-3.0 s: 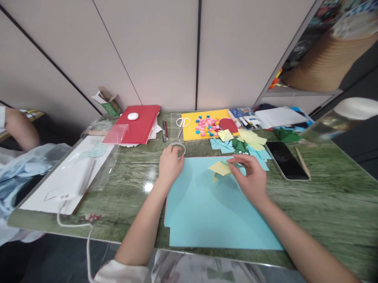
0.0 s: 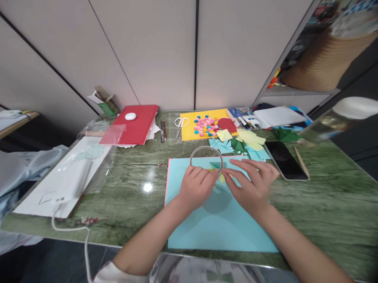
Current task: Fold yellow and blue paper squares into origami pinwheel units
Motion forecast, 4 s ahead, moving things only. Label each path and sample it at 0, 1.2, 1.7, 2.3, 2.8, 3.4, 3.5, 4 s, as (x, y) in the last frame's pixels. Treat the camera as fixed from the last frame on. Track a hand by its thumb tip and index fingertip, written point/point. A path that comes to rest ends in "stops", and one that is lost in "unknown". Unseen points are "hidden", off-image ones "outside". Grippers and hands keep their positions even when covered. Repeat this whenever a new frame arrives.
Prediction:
yellow and blue origami pinwheel piece: (220, 174) (219, 165) (213, 166) (221, 177) (218, 180) (215, 172) (215, 172) (222, 171)
thin white tape roll: (206, 161) (187, 157) stops
left hand: (219, 178)/(220, 175) (202, 160)/(199, 158) (215, 170)/(209, 162) (207, 165)/(202, 162) (213, 174)/(216, 167) (209, 169)/(212, 162) (209, 169)/(212, 164) (214, 170)/(214, 171)
right hand: (230, 173)/(228, 172) (238, 165)/(260, 147) (233, 174)/(256, 165) (230, 171)/(249, 148) (235, 178)/(225, 163) (223, 174)/(223, 166) (223, 174)/(227, 158) (226, 173)/(225, 162)

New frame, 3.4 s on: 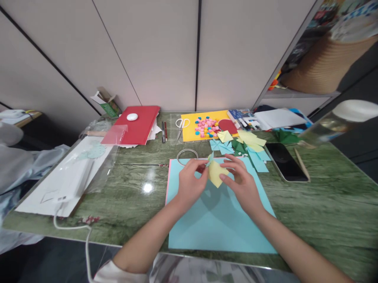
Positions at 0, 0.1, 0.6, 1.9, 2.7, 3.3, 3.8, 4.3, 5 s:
yellow and blue origami pinwheel piece: (216, 172) (216, 172) (223, 171) (221, 165) (221, 167) (221, 170) (219, 170) (219, 183) (216, 186)
left hand: (210, 169)/(213, 163) (210, 170)/(213, 164) (215, 170)/(215, 171) (213, 168)/(213, 169) (213, 169)/(210, 167) (214, 171)/(207, 166) (213, 171)/(208, 166) (217, 179)/(220, 168) (216, 179)/(219, 171)
right hand: (224, 175)/(224, 166) (224, 175)/(228, 159) (227, 174)/(226, 163) (224, 174)/(219, 169) (226, 174)/(216, 169) (226, 177)/(214, 171) (219, 181)/(216, 168) (226, 176)/(223, 169) (223, 177)/(221, 172)

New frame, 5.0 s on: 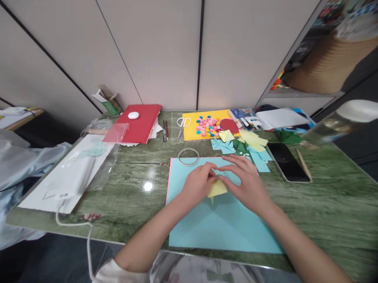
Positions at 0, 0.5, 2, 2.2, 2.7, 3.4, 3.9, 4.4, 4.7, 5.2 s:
yellow and blue origami pinwheel piece: (217, 186) (218, 186) (218, 184) (219, 187) (218, 186) (221, 190) (222, 190) (223, 190) (221, 188) (218, 187)
right hand: (225, 177)/(222, 171) (226, 176)/(225, 177) (227, 174)/(226, 175) (225, 177)/(226, 178) (227, 175)/(228, 171) (225, 177)/(221, 175) (226, 176)/(221, 175) (234, 168)/(231, 168) (263, 150)/(262, 148) (264, 151)/(260, 148)

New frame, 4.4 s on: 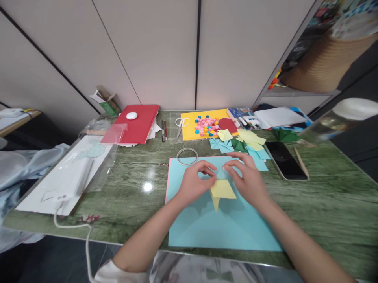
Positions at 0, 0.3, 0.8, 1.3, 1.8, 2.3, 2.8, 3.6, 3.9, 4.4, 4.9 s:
yellow and blue origami pinwheel piece: (221, 189) (220, 187) (217, 186) (210, 184) (212, 180) (221, 167) (221, 169) (217, 169) stops
left hand: (217, 178)/(219, 170) (218, 177)/(219, 172) (219, 175)/(218, 173) (213, 174)/(213, 170) (215, 174)/(214, 171) (214, 168)/(208, 176) (219, 173)/(226, 177) (215, 171)/(218, 170) stops
right hand: (232, 167)/(229, 167) (261, 149)/(260, 147) (262, 150)/(259, 147) (256, 151)/(260, 147) (235, 164)/(235, 162) (237, 164)/(235, 165) (233, 172)/(230, 170) (227, 181)/(221, 180) (227, 183)/(219, 183) stops

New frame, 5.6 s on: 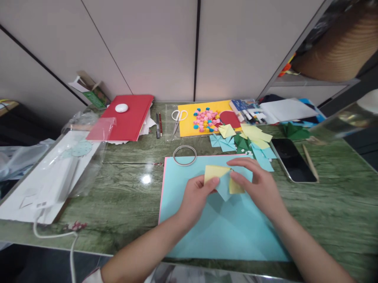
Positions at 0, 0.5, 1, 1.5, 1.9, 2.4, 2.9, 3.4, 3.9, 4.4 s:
yellow and blue origami pinwheel piece: (223, 181) (223, 181) (213, 179) (210, 179) (209, 177) (214, 175) (213, 174) (220, 171) (212, 176) (209, 175)
left hand: (221, 178)/(227, 184) (228, 183)/(227, 179) (218, 177)/(219, 174) (222, 180)/(221, 173) (222, 181)/(221, 173) (218, 176)/(224, 181) (215, 171)/(222, 178) (221, 180)/(224, 175) (217, 177)/(206, 163) (217, 180)/(206, 173)
right hand: (234, 173)/(233, 167) (232, 174)/(233, 172) (229, 178)/(227, 174) (228, 182)/(225, 179) (227, 182)/(225, 178) (233, 178)/(232, 173) (230, 177)/(229, 172) (233, 176)/(232, 175) (234, 180)/(233, 178) (229, 190)/(232, 191)

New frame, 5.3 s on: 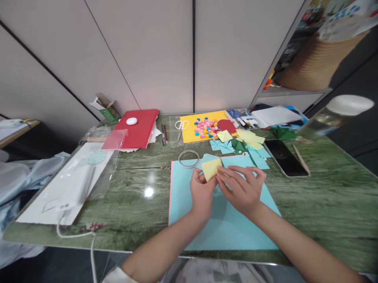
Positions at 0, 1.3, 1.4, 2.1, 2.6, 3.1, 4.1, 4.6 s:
yellow and blue origami pinwheel piece: (212, 168) (213, 169) (212, 169) (205, 166) (214, 168) (221, 174) (222, 174) (217, 173)
left hand: (223, 175)/(212, 172) (216, 173)/(216, 180) (216, 172)/(216, 180) (213, 169)/(211, 174) (215, 166)/(216, 166) (219, 170)/(222, 170) (217, 168)/(224, 171) (218, 169)/(220, 179)
right hand: (224, 178)/(222, 178) (223, 176)/(222, 179) (224, 176)/(222, 178) (220, 183)/(214, 181) (235, 174)/(228, 167) (235, 178)/(232, 178) (228, 189)/(228, 195) (237, 176)/(238, 176)

